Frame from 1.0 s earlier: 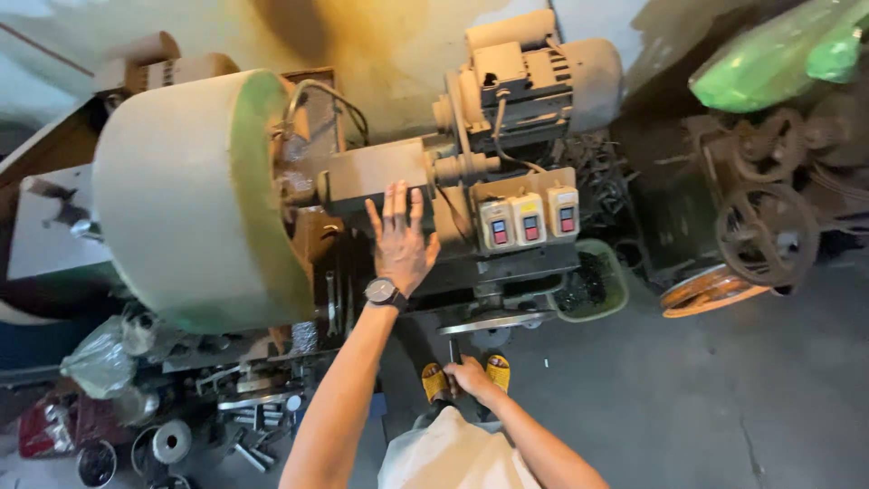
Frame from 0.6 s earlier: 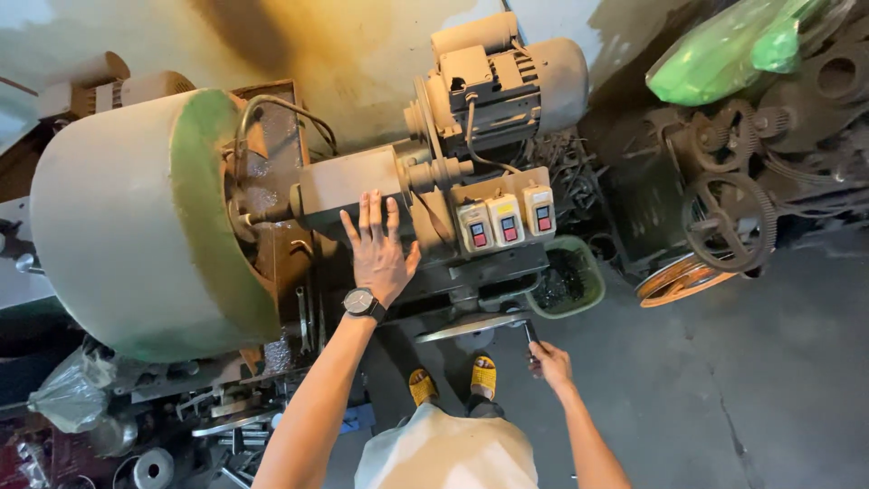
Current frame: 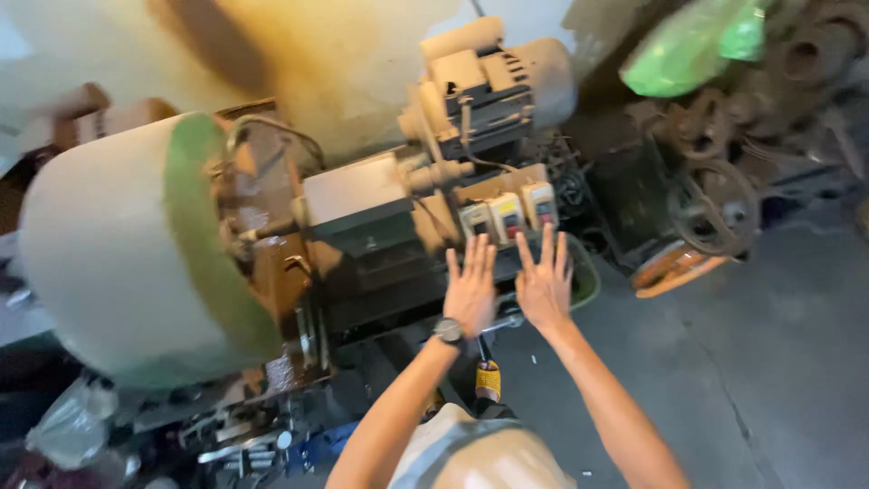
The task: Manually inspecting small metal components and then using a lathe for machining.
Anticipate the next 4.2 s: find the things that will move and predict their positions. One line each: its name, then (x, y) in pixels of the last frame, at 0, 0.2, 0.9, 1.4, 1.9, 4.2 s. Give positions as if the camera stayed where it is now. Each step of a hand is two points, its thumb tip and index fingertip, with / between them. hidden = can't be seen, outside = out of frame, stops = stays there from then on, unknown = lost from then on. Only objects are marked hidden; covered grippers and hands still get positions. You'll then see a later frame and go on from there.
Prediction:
metal handwheel with crank handle: (500, 323) (500, 323) (485, 323) (479, 348) (465, 357) hidden
left hand: (489, 288)/(487, 246) (487, 275)/(484, 237) (458, 311)/(455, 283) (428, 349)/(424, 331) (431, 358)/(430, 345) unknown
right hand: (524, 277)/(523, 235) (524, 273)/(520, 229) (555, 306)/(581, 296) (441, 347)/(444, 348) (513, 356)/(518, 359) (328, 315)/(323, 312)

